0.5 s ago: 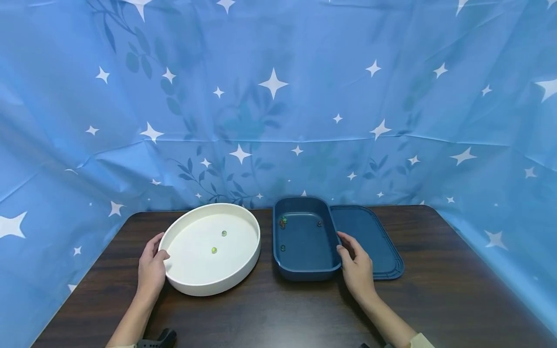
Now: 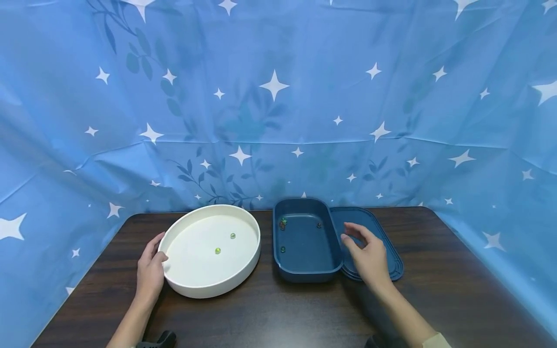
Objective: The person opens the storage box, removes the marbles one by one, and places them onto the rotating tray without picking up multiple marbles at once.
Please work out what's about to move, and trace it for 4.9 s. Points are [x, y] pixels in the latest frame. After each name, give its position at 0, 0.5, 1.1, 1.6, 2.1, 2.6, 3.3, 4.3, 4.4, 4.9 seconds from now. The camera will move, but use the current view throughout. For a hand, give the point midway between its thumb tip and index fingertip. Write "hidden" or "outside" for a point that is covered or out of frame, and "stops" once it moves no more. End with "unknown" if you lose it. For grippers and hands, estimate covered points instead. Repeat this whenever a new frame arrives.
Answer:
gray-green glass marble: [283, 249] [283, 249] [283, 249] [282, 248] [282, 246] [267, 231] [219, 243] [217, 248] stops
right hand: [347, 229] [313, 236] [289, 248] [283, 250] [284, 248] [270, 233] [222, 245] [220, 248] [222, 243] [267, 208]

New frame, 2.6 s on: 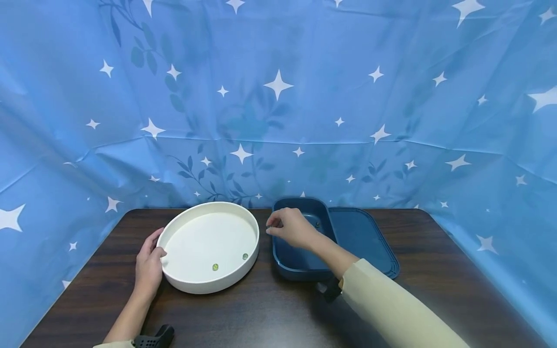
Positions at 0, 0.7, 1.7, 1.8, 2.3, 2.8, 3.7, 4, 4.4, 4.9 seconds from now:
gray-green glass marble: [267, 229] [218, 240] [216, 245] stops
green glass marble: [283, 220] [283, 220] [283, 220] [283, 220] [283, 220] [283, 220] [283, 221] [286, 217] [272, 210] [233, 227]
right hand: [270, 231] [221, 242] [219, 245] [221, 241] [267, 206] [292, 211] [288, 223] [289, 218] [273, 212] [237, 230]

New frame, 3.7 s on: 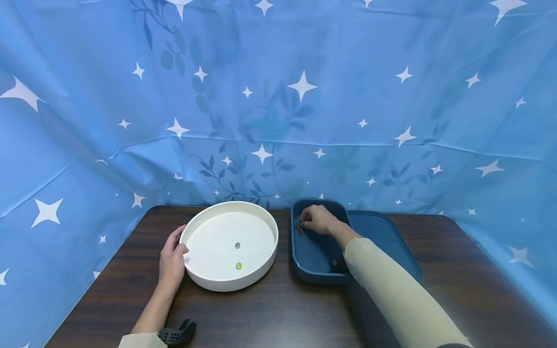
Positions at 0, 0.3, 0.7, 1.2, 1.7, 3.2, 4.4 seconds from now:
green glass marble: [301, 222] [304, 218] [291, 211] [253, 228] [245, 238] [236, 259] [236, 259]
red glass marble: [300, 230] [300, 230] [300, 230] [300, 230] [300, 230] [300, 230] [300, 218]
right hand: [306, 224] [307, 220] [292, 213] [257, 230] [251, 240] [302, 218] [302, 219]

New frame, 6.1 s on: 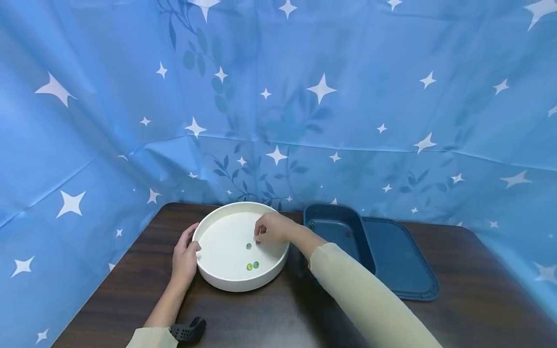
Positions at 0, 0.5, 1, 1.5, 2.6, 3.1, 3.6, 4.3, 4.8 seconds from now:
red glass marble: [258, 242] [263, 268] stops
reddish-brown glass marble: hidden [313, 227] [313, 227] [314, 229] [301, 218] [272, 226] [257, 236] [259, 240] [265, 250]
right hand: [261, 238] [291, 208] [317, 222] [317, 230] [301, 220] [271, 228] [258, 238] [258, 236] [280, 215]

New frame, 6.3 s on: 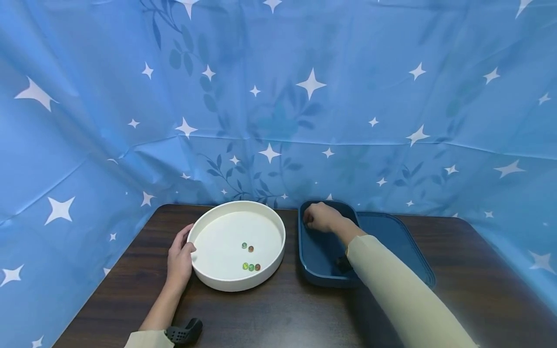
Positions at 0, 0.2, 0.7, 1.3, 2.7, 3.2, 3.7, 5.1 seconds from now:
pale green glass marble: [307, 223] [308, 217] [286, 213] [253, 231] [254, 241] stops
dark green glass marble: hidden hidden hidden hidden hidden hidden [311, 263] [308, 241]
right hand: [310, 224] [311, 219] [289, 216] [256, 235] [309, 245] [332, 273] [314, 268] [311, 244]

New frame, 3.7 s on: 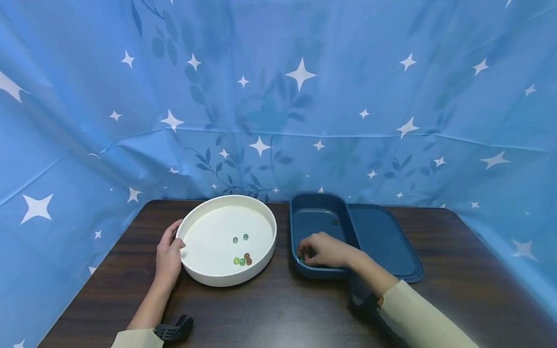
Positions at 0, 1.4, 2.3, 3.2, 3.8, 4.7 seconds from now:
dark green glass marble: [302, 257] [300, 235] [235, 229] [222, 240] [216, 243] [216, 243]
right hand: [306, 261] [302, 238] [238, 230] [225, 243] [256, 231] [329, 267]

